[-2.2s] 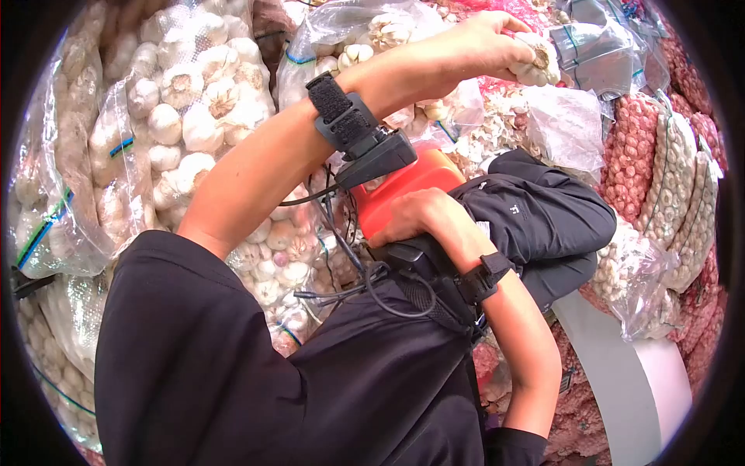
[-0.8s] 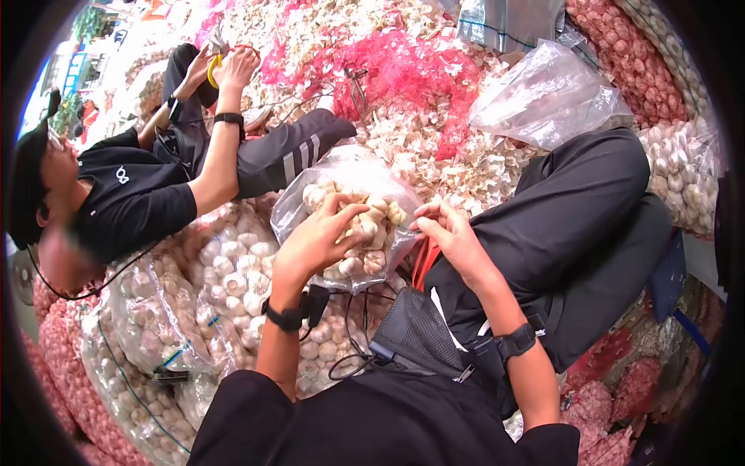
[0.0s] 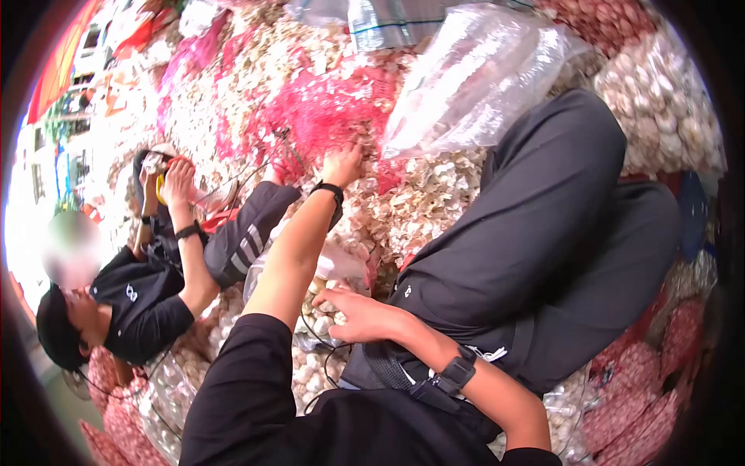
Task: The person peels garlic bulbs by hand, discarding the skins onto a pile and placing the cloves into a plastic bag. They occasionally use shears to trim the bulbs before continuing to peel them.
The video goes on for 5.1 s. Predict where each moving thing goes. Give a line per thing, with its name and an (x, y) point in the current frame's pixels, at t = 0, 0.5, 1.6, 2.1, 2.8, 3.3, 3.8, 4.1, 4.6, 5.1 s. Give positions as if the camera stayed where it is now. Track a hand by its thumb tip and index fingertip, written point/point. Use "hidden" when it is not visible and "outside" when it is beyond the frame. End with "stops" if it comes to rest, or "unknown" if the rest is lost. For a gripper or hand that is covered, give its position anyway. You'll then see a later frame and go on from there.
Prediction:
white garlic bulb: hidden (329, 157) (374, 257) (337, 288) (326, 294) (327, 294) (324, 285) (324, 292) stops
left hand: (361, 158)/(360, 148) (331, 175)/(337, 133) (312, 299)/(322, 277) (321, 302)/(316, 293) (321, 303)/(316, 298) (332, 304)/(320, 298) (316, 288)/(326, 302) (325, 309)/(316, 306) (314, 297)/(325, 300) (312, 287)/(307, 304)
right hand: (332, 327)/(317, 302) (359, 245)/(356, 228) (376, 233)/(359, 253) (338, 259)/(338, 270) (318, 280)/(323, 298) (316, 278)/(331, 295) (309, 293)/(316, 278) (317, 279)/(333, 296) (318, 287)/(310, 271) (318, 296)/(312, 274)

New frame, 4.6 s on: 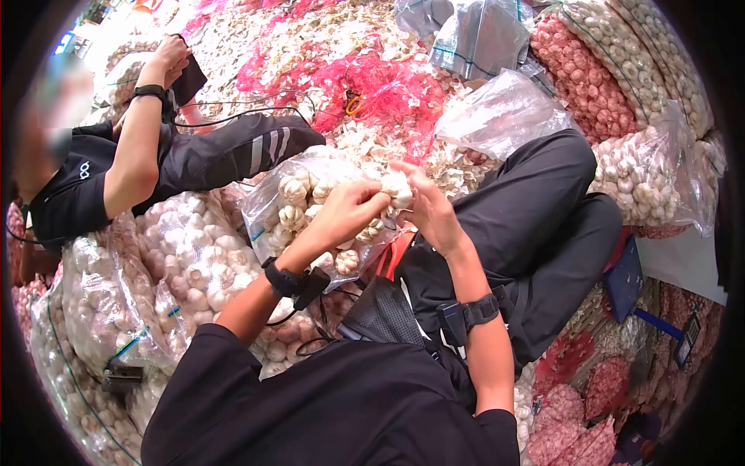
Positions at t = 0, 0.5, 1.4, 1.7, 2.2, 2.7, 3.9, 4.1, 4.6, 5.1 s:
white garlic bulb: (396, 190) (393, 193) (394, 189) (396, 190) (397, 189) (399, 187) (431, 183) (427, 183) (405, 189) (429, 175)
left hand: (385, 194)/(383, 208) (380, 188)/(361, 207) (388, 204)/(375, 202) (385, 204)/(374, 201) (384, 205)/(375, 199) (384, 203)/(374, 200) (384, 185)/(378, 189) (391, 196)/(390, 143) (396, 198)/(401, 182) (384, 196)/(384, 189)
right hand: (415, 175)/(392, 169) (398, 190)/(394, 172) (405, 175)/(389, 180) (402, 189)/(390, 192) (405, 176)/(385, 177) (414, 170)/(398, 172) (446, 163)/(426, 162) (442, 165)/(420, 166) (406, 176)/(391, 181) (444, 161)/(426, 166)

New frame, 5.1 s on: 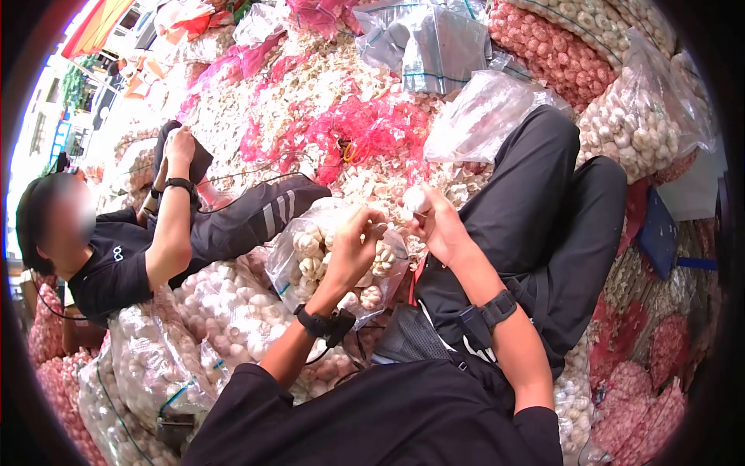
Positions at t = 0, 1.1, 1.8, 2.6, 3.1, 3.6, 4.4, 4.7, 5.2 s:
white garlic bulb: (417, 200) (409, 186) (380, 215) (388, 202) (382, 211) (379, 214) (379, 219) (380, 221) (377, 215)
left hand: (382, 230)/(380, 224) (369, 212)/(363, 187) (368, 211)/(374, 205) (368, 211)/(367, 209) (378, 214)/(379, 201) (361, 208)/(372, 205) (365, 211)/(369, 219) (376, 213)/(376, 212) (368, 211)/(366, 212)
right hand: (427, 183)/(412, 193) (421, 186)/(421, 187) (387, 220)/(388, 205) (407, 194)/(396, 187) (384, 214)/(386, 202) (385, 215)/(381, 206) (380, 228)/(375, 208) (380, 226)/(380, 211) (383, 222)/(383, 207)

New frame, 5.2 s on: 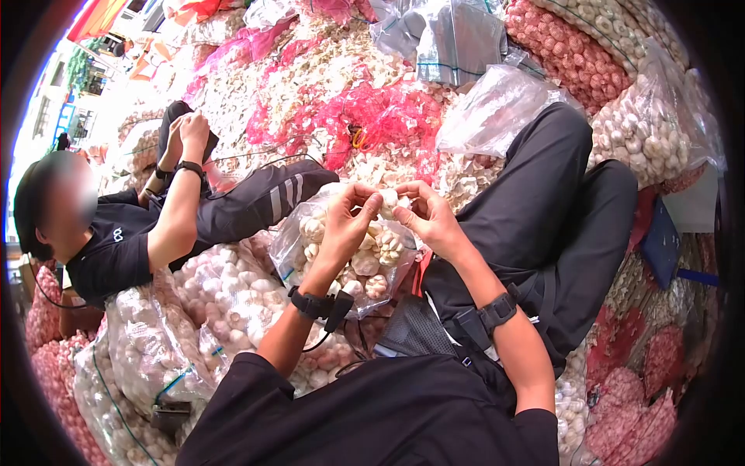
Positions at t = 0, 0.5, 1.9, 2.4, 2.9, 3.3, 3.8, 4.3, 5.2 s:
white garlic bulb: (389, 203) (390, 203) (400, 213) (412, 207) (441, 182) (444, 185) (439, 178) (436, 183) (440, 176)
left hand: (380, 198)/(377, 199) (371, 192)/(373, 197) (394, 209)/(391, 213) (396, 205)/(402, 212) (435, 173)/(434, 158) (432, 181)/(429, 177) (438, 181)/(437, 158) (440, 177)/(429, 175) (406, 151)/(405, 147)
right hand: (395, 211)/(395, 194) (400, 202)/(391, 195) (402, 195)/(391, 199) (421, 179)/(407, 209) (451, 159)/(431, 178) (453, 157)/(429, 173) (459, 155)/(432, 178) (447, 155)/(423, 166) (457, 153)/(431, 169)

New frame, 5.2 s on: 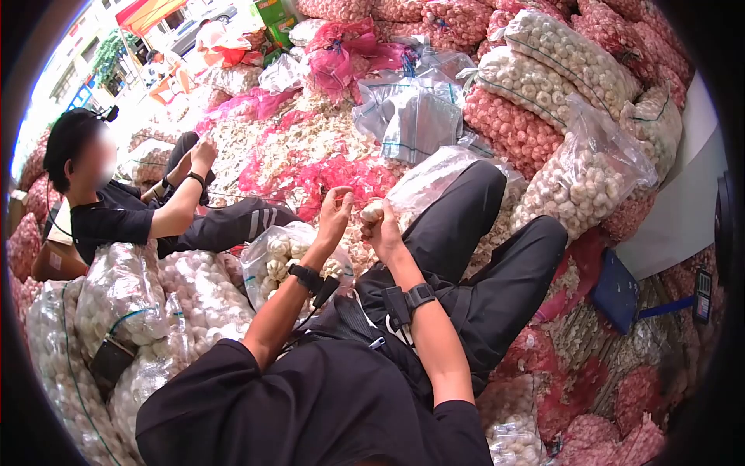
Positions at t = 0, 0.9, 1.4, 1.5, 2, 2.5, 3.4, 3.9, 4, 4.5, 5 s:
left hand: (350, 193)/(351, 192) (373, 216)/(365, 209) (361, 206)/(355, 207) (359, 204)/(355, 205) (376, 214)/(375, 206) (369, 211)/(361, 209) (377, 221)/(384, 211) (375, 222)/(373, 216) (373, 219)/(372, 214) (364, 212)/(363, 209) (372, 224)/(374, 202)

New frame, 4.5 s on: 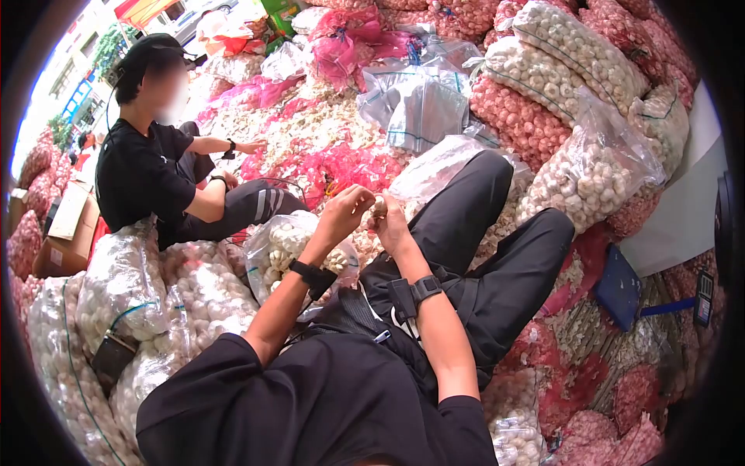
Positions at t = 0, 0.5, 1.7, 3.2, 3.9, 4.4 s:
left hand: (370, 202)/(369, 199) (378, 214)/(380, 192) (381, 211)/(375, 204) (375, 199)/(371, 196) (381, 209)/(379, 192) (315, 245)/(313, 238)
right hand: (385, 190)/(375, 197) (400, 190)/(376, 197) (387, 190)/(372, 200) (382, 190)/(367, 206) (387, 194)/(365, 198) (373, 201)/(380, 218)

